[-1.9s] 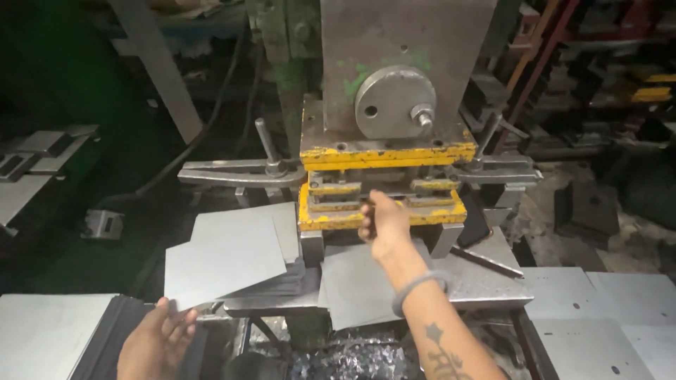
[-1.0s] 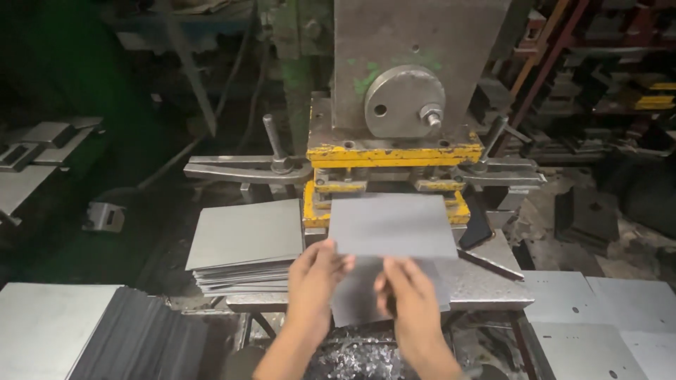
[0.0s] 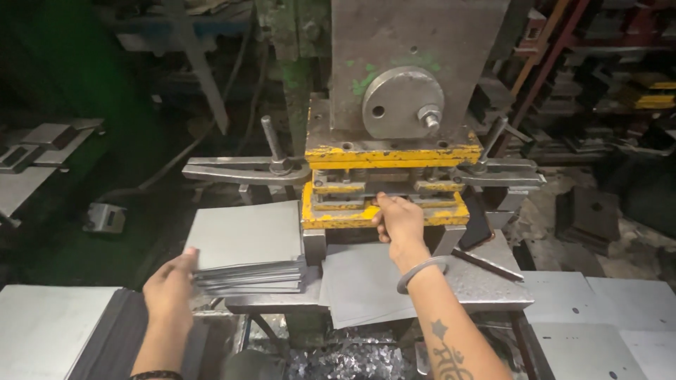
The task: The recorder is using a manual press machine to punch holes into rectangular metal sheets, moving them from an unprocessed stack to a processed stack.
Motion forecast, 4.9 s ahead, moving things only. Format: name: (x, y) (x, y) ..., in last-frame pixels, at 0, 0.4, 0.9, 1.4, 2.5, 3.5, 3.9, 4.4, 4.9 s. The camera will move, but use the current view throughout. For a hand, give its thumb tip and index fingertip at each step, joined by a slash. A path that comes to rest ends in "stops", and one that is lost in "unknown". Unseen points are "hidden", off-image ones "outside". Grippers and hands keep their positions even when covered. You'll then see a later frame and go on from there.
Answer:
rectangular gray metal sheet: (382, 197) (383, 197) (385, 199) (390, 279) (372, 285) (372, 285) (372, 285) hidden hidden
rectangular gray metal sheet: (245, 235) (245, 235) (245, 235) (221, 232) (385, 200) (383, 201) (384, 226) (392, 281) (372, 284)
rectangular gray metal sheet: hidden hidden hidden hidden (244, 236) (244, 236) (244, 236) (258, 243) (382, 216)
left hand: (196, 251)/(195, 256) (190, 250)/(194, 261) (190, 249)/(193, 258) (131, 229)/(148, 237) (214, 233)/(217, 226) (196, 253)/(192, 254) (189, 254)/(188, 254) (190, 252)/(203, 259) (325, 233)/(331, 231)
right hand: (381, 194)/(376, 206) (382, 195)/(375, 204) (385, 204)/(384, 208) (401, 305)/(394, 320) (381, 196)/(381, 204) (385, 197)/(385, 199) (388, 254)/(388, 261) (393, 306)/(384, 319) (388, 235)/(380, 238)

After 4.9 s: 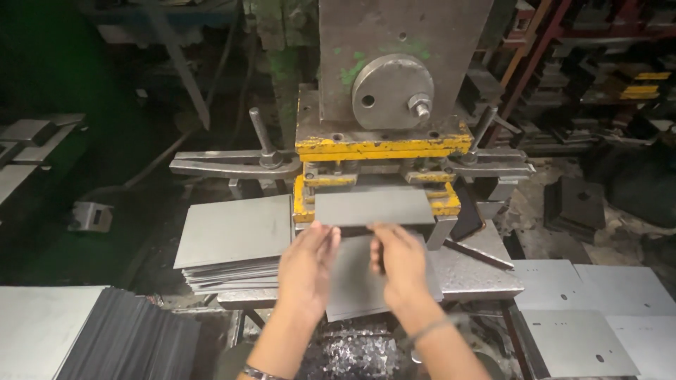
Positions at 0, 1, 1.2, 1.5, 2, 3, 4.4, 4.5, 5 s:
rectangular gray metal sheet: (373, 207) (373, 190) (375, 190) (372, 189) (385, 262) (363, 275) stops
rectangular gray metal sheet: (235, 231) (235, 231) (235, 231) (235, 231) (224, 225) (373, 204) (375, 191) (375, 190) (378, 206)
left hand: (316, 225)/(322, 224) (187, 250)/(183, 252) (187, 250)/(184, 252) (187, 251)/(183, 253) (177, 241)/(169, 243) (307, 214)/(318, 215) (190, 252)/(184, 254) (190, 251)/(182, 255) (191, 250)/(188, 251)
right hand: (379, 226)/(371, 229) (377, 186)/(369, 194) (377, 190)/(372, 193) (379, 179)/(380, 184) (395, 300)/(392, 305) (372, 223)/(365, 228) (375, 187)/(366, 196) (372, 187)/(366, 196) (382, 223)/(381, 230)

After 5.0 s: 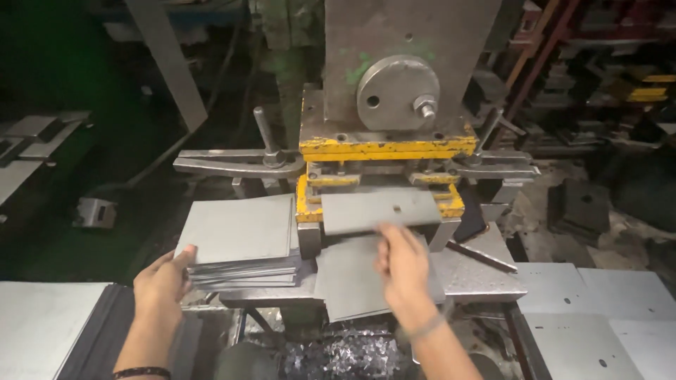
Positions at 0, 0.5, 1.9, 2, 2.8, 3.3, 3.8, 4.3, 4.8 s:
rectangular gray metal sheet: (380, 210) (384, 273) (369, 282) (369, 282) (369, 282) (369, 282) hidden hidden hidden
rectangular gray metal sheet: (235, 230) (234, 231) (380, 199) (378, 194) (384, 194) (390, 222) (377, 280) stops
rectangular gray metal sheet: hidden hidden (233, 231) (233, 231) (233, 231) (238, 251) (249, 217) (387, 247) (379, 190)
left hand: (192, 250)/(188, 251) (178, 253)/(180, 260) (263, 232)/(270, 228) (265, 229)/(251, 215) (282, 265)/(260, 216) (254, 285)/(261, 241) (232, 198)/(219, 202) (289, 221)/(275, 206) (279, 241)/(257, 213)
right hand: (384, 227)/(382, 234) (403, 303)/(398, 327) (375, 190)/(374, 197) (375, 188)/(374, 194) (384, 189)/(378, 197) (392, 247)/(393, 254) (391, 303)/(382, 318) (391, 270)/(388, 273) (381, 199)/(376, 198)

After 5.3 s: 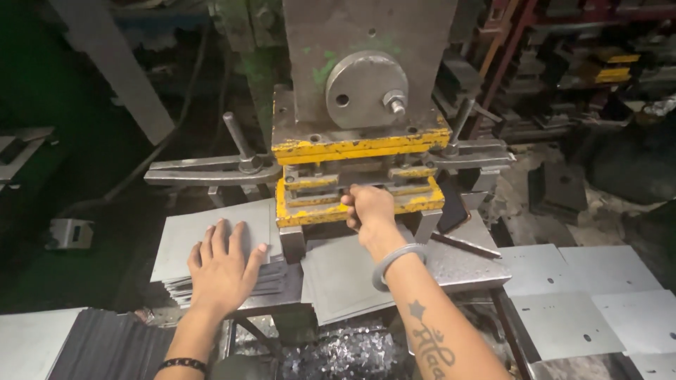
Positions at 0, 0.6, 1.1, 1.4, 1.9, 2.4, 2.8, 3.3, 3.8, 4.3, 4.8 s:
rectangular gray metal sheet: (357, 191) (359, 191) (354, 192) (358, 189) (353, 193) (370, 272) (354, 279) stops
rectangular gray metal sheet: (208, 241) (208, 241) (208, 241) (208, 241) (208, 241) (215, 244) (219, 240) (363, 231) (361, 195) stops
left hand: (261, 250)/(236, 223) (260, 250)/(237, 223) (257, 252)/(234, 223) (257, 251)/(233, 222) (255, 250)/(233, 223) (267, 289)/(246, 227) (219, 203)/(192, 210) (260, 225)/(236, 206) (277, 267)/(237, 216) stops
right hand: (354, 188)/(349, 191) (358, 189)/(353, 195) (357, 186)/(356, 188) (359, 204)/(356, 204) (353, 183)/(349, 188) (387, 297)/(383, 306) (354, 303)/(347, 300) (389, 258)/(380, 260) (364, 197)/(357, 198) (357, 188)/(354, 188) (363, 186)/(359, 189)

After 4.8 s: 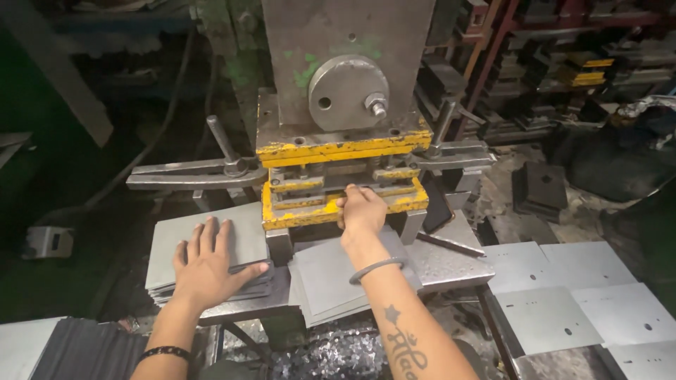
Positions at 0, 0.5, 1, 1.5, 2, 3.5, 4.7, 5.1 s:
rectangular gray metal sheet: (344, 193) (344, 195) (346, 196) (344, 196) (345, 195) (336, 276) stops
rectangular gray metal sheet: (207, 245) (207, 245) (207, 245) (207, 245) (207, 245) (182, 260) (344, 194) (348, 196)
left hand: (264, 270)/(223, 221) (262, 272)/(221, 221) (264, 272)/(223, 222) (265, 272)/(224, 222) (266, 270)/(226, 221) (209, 268)/(212, 254) (242, 254)/(213, 227) (242, 254)/(211, 228)
right hand: (350, 186)/(346, 190) (340, 192)/(336, 194) (340, 191)/(338, 199) (340, 192)/(337, 198) (340, 192)/(337, 197) (360, 308)/(353, 323) (343, 196)/(337, 196) (341, 193)/(337, 192)

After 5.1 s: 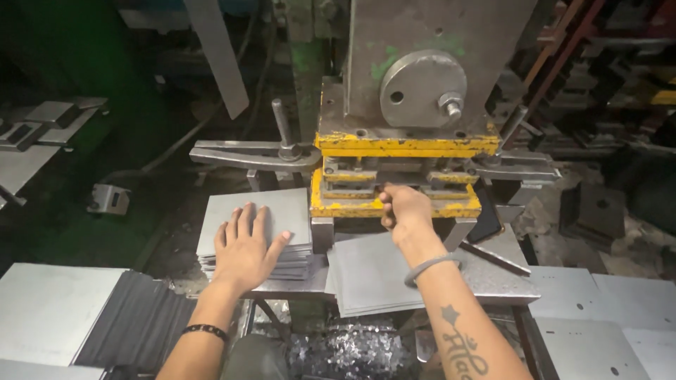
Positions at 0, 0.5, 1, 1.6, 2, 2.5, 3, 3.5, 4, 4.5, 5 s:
rectangular gray metal sheet: (395, 191) (397, 187) (396, 184) (400, 264) (379, 272) stops
rectangular gray metal sheet: (255, 221) (255, 221) (255, 221) (259, 236) (337, 303) (392, 194) (395, 191) stops
left hand: (285, 235)/(258, 205) (285, 235)/(259, 205) (287, 237)/(259, 206) (243, 254)/(257, 221) (340, 244)/(319, 257) (292, 238)/(269, 208) (293, 238)/(270, 208) (292, 237)/(268, 207) (292, 237)/(268, 207) (300, 251)/(267, 208) (291, 262)/(271, 209)
right hand: (388, 187)/(384, 185) (392, 185)/(387, 189) (395, 182)/(398, 183) (402, 304)/(395, 315) (338, 331)/(338, 294) (401, 201)/(394, 203) (394, 184)/(386, 188) (394, 186)/(389, 190) (394, 187)/(388, 193) (394, 197)/(393, 197) (395, 202)/(390, 214)

